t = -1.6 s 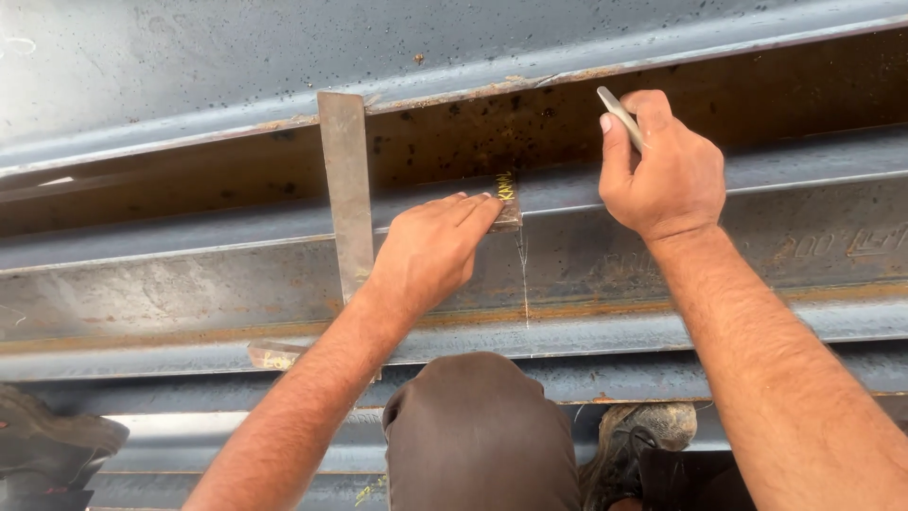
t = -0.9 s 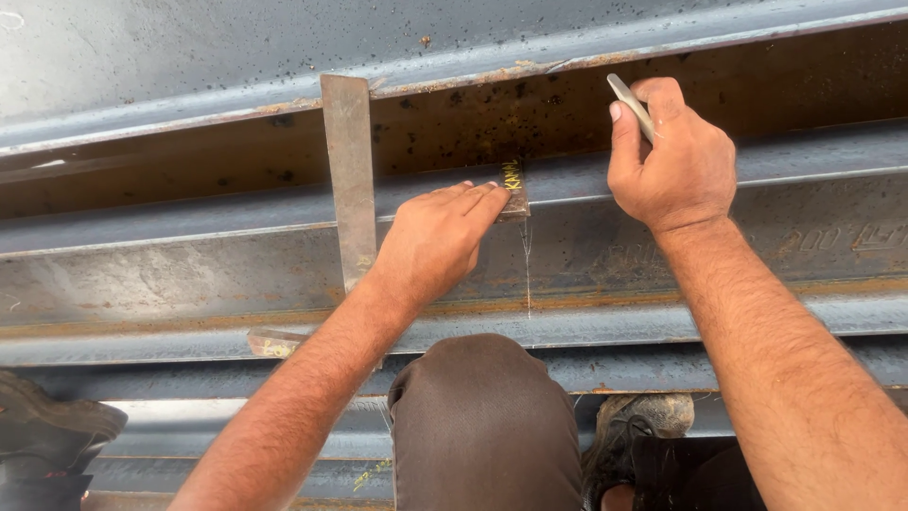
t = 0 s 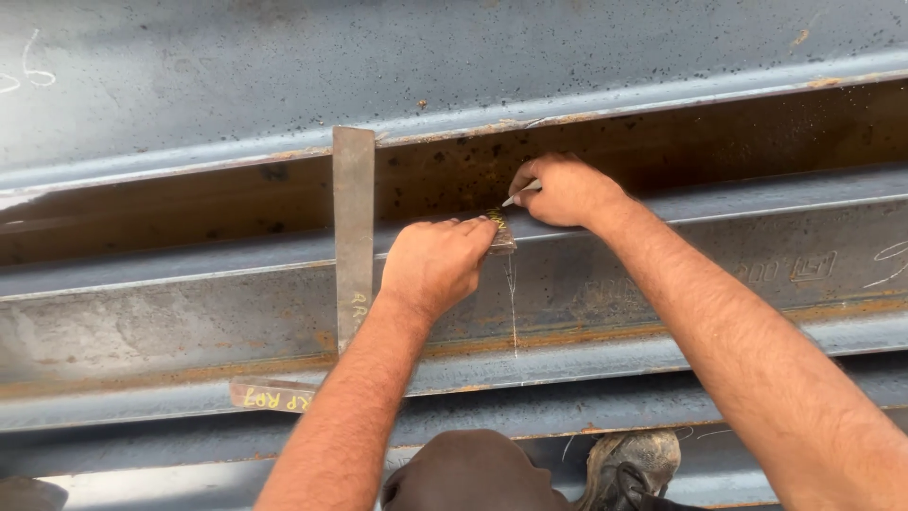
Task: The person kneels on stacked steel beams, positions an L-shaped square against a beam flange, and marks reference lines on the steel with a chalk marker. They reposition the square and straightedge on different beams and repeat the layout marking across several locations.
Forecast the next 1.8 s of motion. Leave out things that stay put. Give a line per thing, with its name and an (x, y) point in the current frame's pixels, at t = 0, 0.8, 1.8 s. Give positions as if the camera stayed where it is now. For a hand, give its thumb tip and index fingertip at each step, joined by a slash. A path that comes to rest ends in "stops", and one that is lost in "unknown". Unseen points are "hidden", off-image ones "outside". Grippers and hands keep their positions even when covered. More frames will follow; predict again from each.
white chalk stick: (521, 194) (517, 194) (710, 279)
right hand: (521, 201)/(515, 193) (516, 197)/(512, 191) (678, 280)/(659, 271)

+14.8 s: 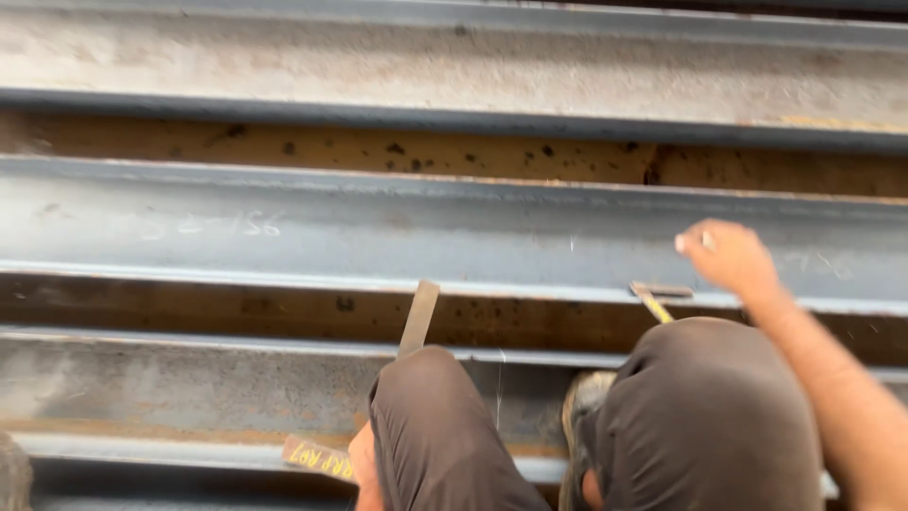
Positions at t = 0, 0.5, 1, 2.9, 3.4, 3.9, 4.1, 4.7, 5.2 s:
large steel try square: (413, 338) hidden hidden hidden hidden (444, 282) (445, 294) (507, 328) (489, 342)
white chalk stick: (707, 241) hidden hidden hidden hidden hidden hidden (549, 322) (535, 334)
right hand: (680, 238)/(686, 235) (653, 277)/(659, 294) (677, 331)/(679, 348) unknown

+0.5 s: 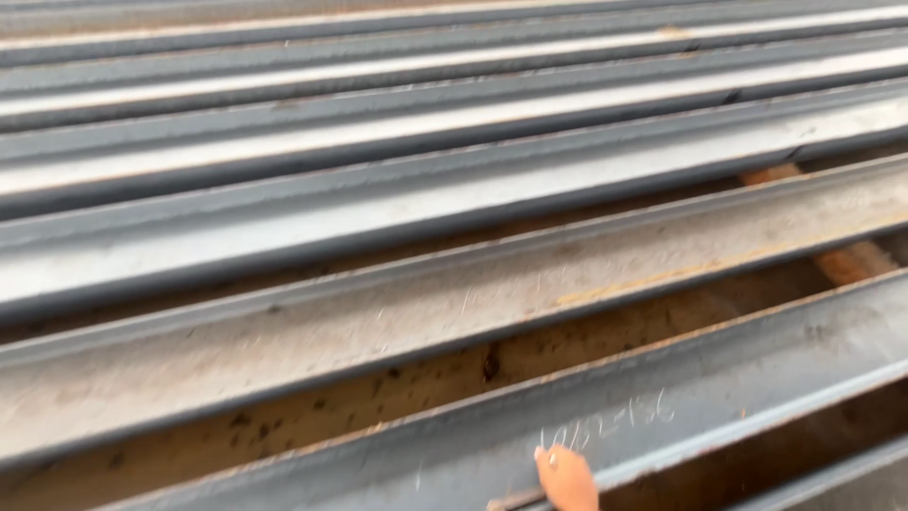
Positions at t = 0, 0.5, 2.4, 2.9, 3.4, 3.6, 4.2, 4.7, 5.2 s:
small try square with yellow KAMAL lettering: (514, 502) (514, 502) (514, 502) (514, 502) (514, 502) (514, 502) (514, 502) (514, 502) outside
right hand: (538, 451)/(551, 467) (576, 507)/outside unknown

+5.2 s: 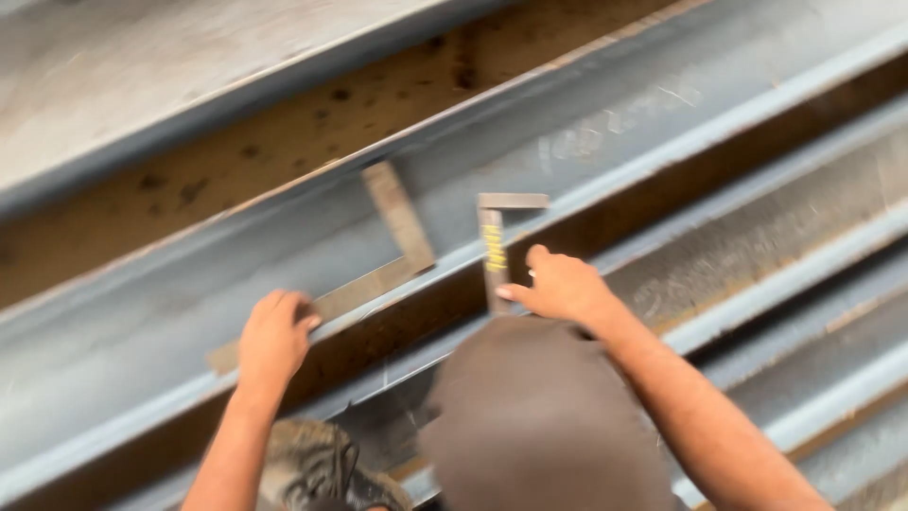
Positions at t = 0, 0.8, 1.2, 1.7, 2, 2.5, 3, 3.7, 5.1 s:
large steel try square: (362, 290) (415, 278) (418, 264) (421, 265) (418, 271) (412, 278) stops
small try square with yellow KAMAL lettering: (494, 241) (653, 207) stops
white chalk stick: (532, 273) (681, 222) (474, 239) (471, 242) (464, 250) hidden hidden hidden (465, 249)
left hand: (313, 319)/(305, 305) (370, 298)/(366, 284) (377, 288)/(369, 268) (377, 283)/(369, 269) (373, 291)/(369, 277) (360, 297)/(361, 280) (356, 299)/(358, 283) (356, 299)/(355, 283) (366, 317)/(365, 290)
right hand: (505, 293)/(537, 264) (646, 233)/(653, 218) (472, 252)/(461, 233) (472, 250)/(473, 237) (469, 256)/(473, 248) (468, 270)/(463, 256) (470, 272)/(466, 258) (457, 274)/(465, 261) (458, 259)/(454, 252)

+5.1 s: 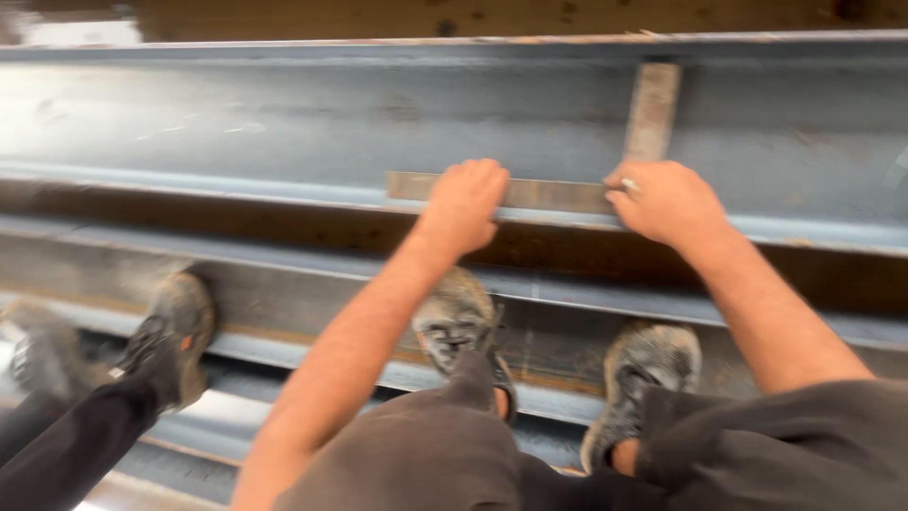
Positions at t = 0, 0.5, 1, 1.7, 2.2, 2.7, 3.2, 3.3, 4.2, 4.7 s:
large steel try square: (546, 194) (544, 194) (548, 198) (550, 193) (534, 186) (533, 189) (534, 185) (532, 183) (590, 207) (723, 139)
white chalk stick: (629, 186) (713, 141) (703, 102) (672, 125) (677, 98) (661, 80) (637, 200) (637, 198) (698, 231) hidden
left hand: (488, 217)/(498, 188) (481, 217)/(493, 187) (483, 225)/(495, 188) (485, 220)/(498, 183) (473, 213)/(479, 179) (472, 218)/(480, 183) (471, 215)/(475, 179) (473, 215)/(473, 175) (446, 133)/(413, 128) (655, 260)/(687, 173)
right hand: (614, 194)/(613, 184) (700, 130)/(689, 126) (714, 108)/(720, 99) (672, 133)/(674, 134) (682, 119)/(683, 100) (662, 87)/(660, 69) (647, 197)/(641, 198) (657, 190)/(658, 198) (624, 244)/(640, 184) (665, 259)/(661, 262)

